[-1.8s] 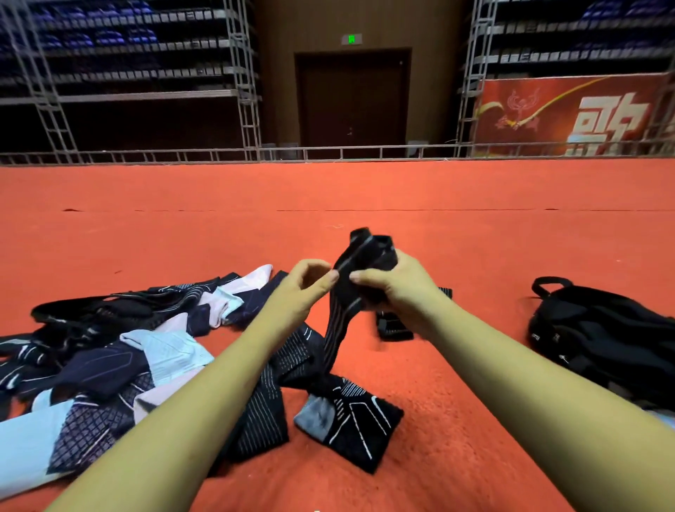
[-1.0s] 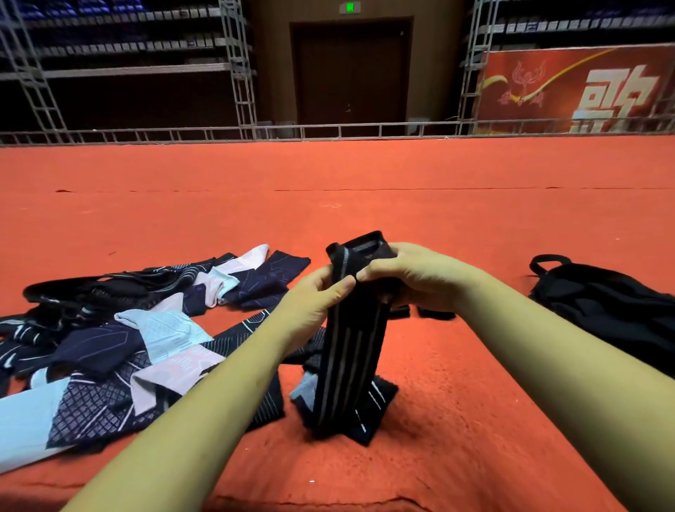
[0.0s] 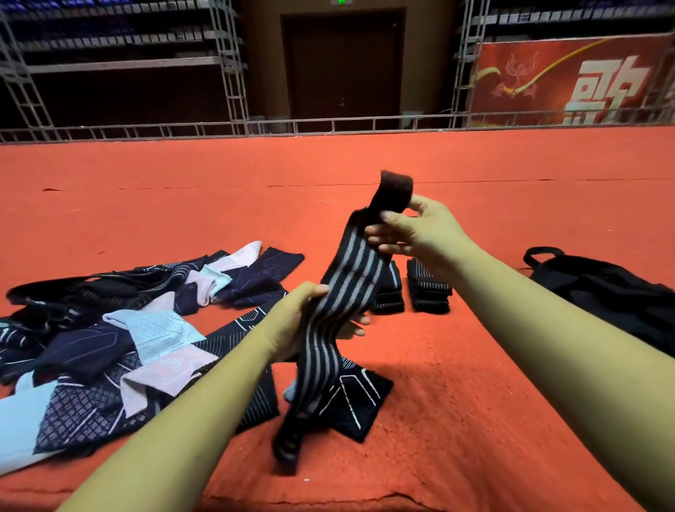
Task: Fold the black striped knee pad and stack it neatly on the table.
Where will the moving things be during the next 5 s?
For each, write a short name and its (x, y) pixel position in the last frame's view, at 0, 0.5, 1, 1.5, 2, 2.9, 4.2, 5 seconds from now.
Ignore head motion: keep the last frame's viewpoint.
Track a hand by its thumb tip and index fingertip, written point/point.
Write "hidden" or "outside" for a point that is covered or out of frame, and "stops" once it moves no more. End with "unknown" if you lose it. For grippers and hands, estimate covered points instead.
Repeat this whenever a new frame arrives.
black wrap with wide grey stripes: (332, 311) (345, 337) (351, 329) (349, 329) (352, 333) (350, 302) (372, 293) (349, 301)
left hand: (330, 291)/(364, 309) (350, 305)/(363, 301) (331, 276)/(367, 289) (325, 274)/(364, 286) (353, 289)/(368, 286) (321, 251)/(344, 252) (367, 289)/(372, 302) (337, 298)/(339, 289)
right hand: (381, 216)/(379, 209) (374, 232)/(356, 220) (354, 263)/(367, 247) (354, 267)/(358, 273) (355, 270)/(363, 272) (354, 275)/(353, 263) (382, 248)/(388, 240) (380, 290)/(364, 295)

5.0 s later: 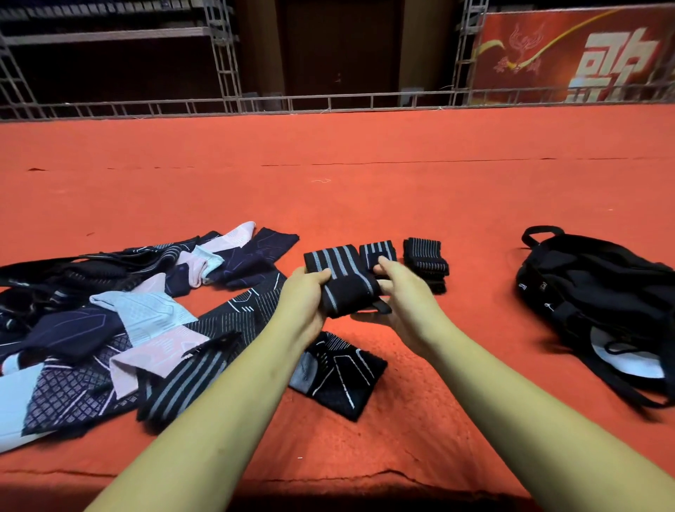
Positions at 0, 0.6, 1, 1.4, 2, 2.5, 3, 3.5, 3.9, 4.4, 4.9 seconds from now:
black wrap with wide grey stripes: (343, 281) (380, 267) (429, 233) (428, 256) stops
black pinstriped wrap: (292, 307) (292, 307) (292, 307) (292, 307) (292, 307) (292, 307) (275, 315) (286, 279) (295, 283) (339, 330) (356, 325)
left hand: (330, 277)/(332, 268) (380, 275)/(383, 266) (432, 237)/(409, 226) (419, 253)/(411, 250) (390, 245)/(388, 247) (269, 307)/(269, 307) (260, 319)/(257, 319) (253, 306)/(257, 315) (301, 284)/(299, 272) (335, 294)/(339, 292) (347, 330)/(362, 319)
right hand: (374, 268)/(358, 274) (399, 280)/(399, 273) (444, 246)/(451, 242) (437, 259)/(442, 262) (445, 247)/(448, 244) (329, 315)/(336, 312) (284, 319)/(293, 321) (300, 257)/(305, 261) (317, 260)/(327, 258) (363, 271)/(362, 280) (418, 227)/(419, 235)

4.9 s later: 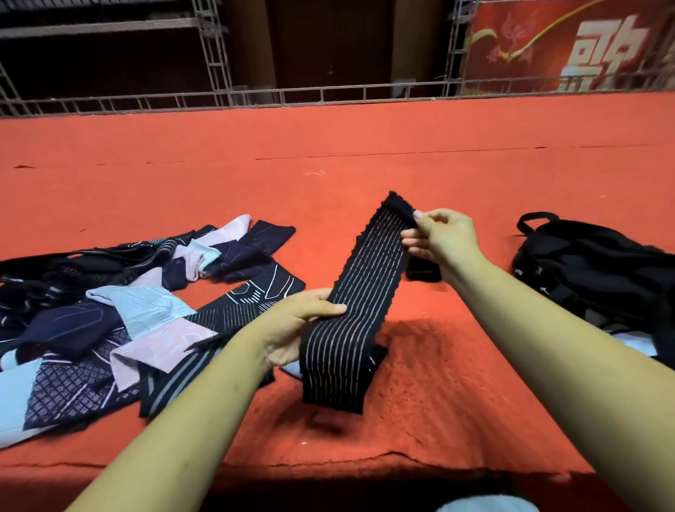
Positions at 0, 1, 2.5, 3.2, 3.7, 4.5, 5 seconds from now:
black pinstriped wrap: (355, 311) (364, 390) (365, 359) (358, 347) (361, 343) (380, 245) (372, 238)
left hand: (347, 316)/(362, 306) (343, 338)/(357, 333) (351, 338)/(365, 347) (327, 307)/(356, 320) (349, 324)/(354, 306) (372, 255)/(375, 254) (361, 243)/(360, 241)
right hand: (415, 214)/(416, 221) (367, 351)/(368, 347) (384, 293)/(384, 294) (387, 369)/(379, 357) (386, 387)/(386, 373) (391, 254)/(391, 246) (382, 242)/(386, 237)

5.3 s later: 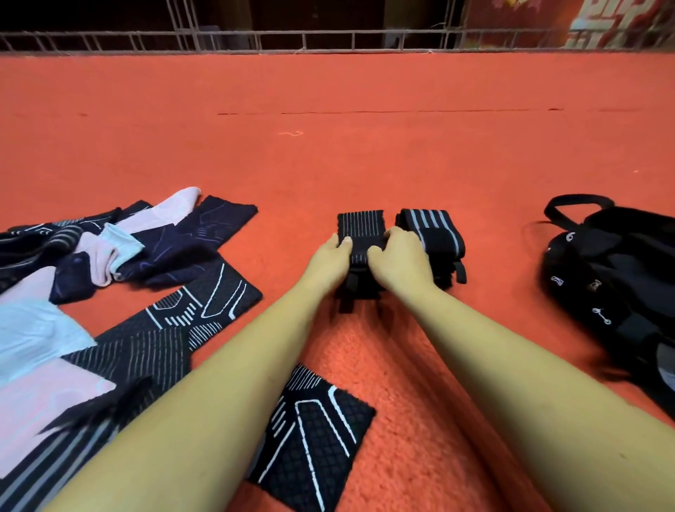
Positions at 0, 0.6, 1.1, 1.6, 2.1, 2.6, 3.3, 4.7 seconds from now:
black pinstriped wrap: (142, 359) (142, 359) (153, 412) (196, 389) (195, 416) (229, 392) (257, 451) (288, 385)
black wrap with wide grey stripes: (58, 459) (58, 459) (58, 459) (104, 488) outside (117, 508) outside (100, 507)
left hand: (346, 239)/(349, 237) (142, 340)/(140, 331) (111, 416)/(113, 415) (121, 433)/(121, 426) (136, 454)/(150, 443) (140, 473)/(121, 470) (190, 482)/(174, 486) (175, 412)/(149, 420)
right hand: (378, 248)/(385, 243) (245, 343)/(242, 334) (138, 468)/(157, 463) (232, 405)/(220, 411) outside/(184, 441) (223, 395)/(235, 440) (198, 462)/(216, 483) (310, 393)/(327, 335)

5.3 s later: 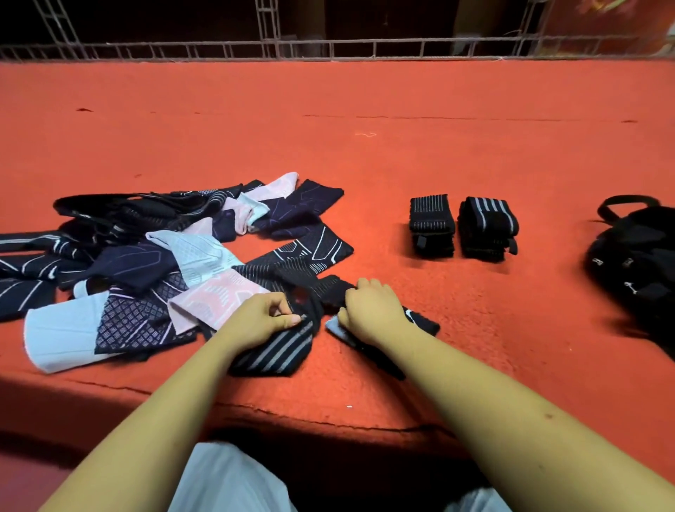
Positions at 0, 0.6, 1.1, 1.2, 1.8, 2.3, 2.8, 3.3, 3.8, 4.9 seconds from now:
black pinstriped wrap: (335, 293) (389, 261) (392, 322) (390, 334) (412, 341) (430, 310) (424, 302) (413, 313) (403, 323) (420, 317)
black wrap with wide grey stripes: (278, 346) (280, 335) (264, 335) stops
left hand: (298, 321)/(284, 322) (304, 301)/(291, 301) (344, 235)/(369, 277) (373, 241)/(370, 276) (391, 293)/(384, 281) (422, 265)/(416, 264) (426, 299)/(435, 288) (401, 294)/(418, 301) (369, 268)/(405, 278) (428, 297)/(439, 301)
right hand: (343, 305)/(353, 295) (431, 248)/(442, 263) (394, 297)/(411, 314) (385, 334)/(400, 341) (387, 259)/(388, 273) (441, 220)/(442, 224) (458, 203)/(457, 198) (452, 220)/(456, 217) (421, 288)/(417, 281) (432, 258)/(440, 258)

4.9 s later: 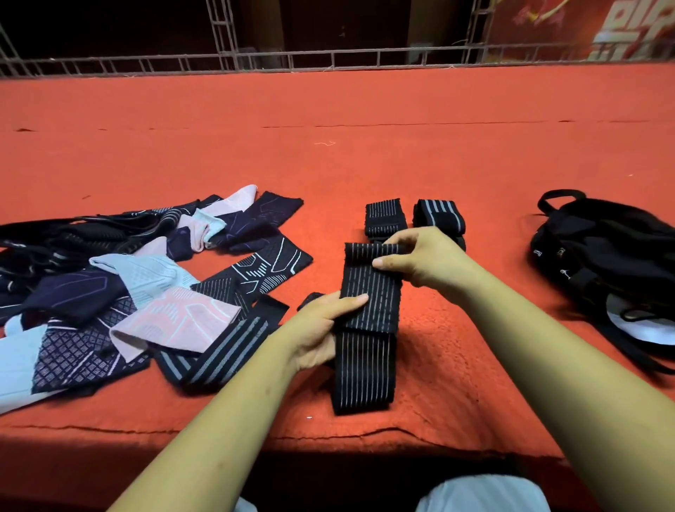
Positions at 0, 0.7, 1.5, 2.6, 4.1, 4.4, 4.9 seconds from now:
black pinstriped wrap: (368, 322) (351, 292) (355, 312) (448, 280) (442, 282) stops
black wrap with wide grey stripes: (219, 354) (219, 354) (219, 354) (219, 354) (230, 359) (236, 337) (239, 383)
left hand: (373, 302)/(386, 304) (321, 271)/(353, 273) (348, 291)/(352, 280) (436, 282)/(425, 269) (247, 321)/(254, 321) (241, 331)/(247, 308) (272, 338)/(287, 321)
right hand: (375, 264)/(384, 263) (385, 311)/(372, 294) (361, 355)/(365, 345) (453, 273)/(455, 281) (268, 319)/(272, 322) (290, 301)/(294, 298) (303, 385)/(302, 369)

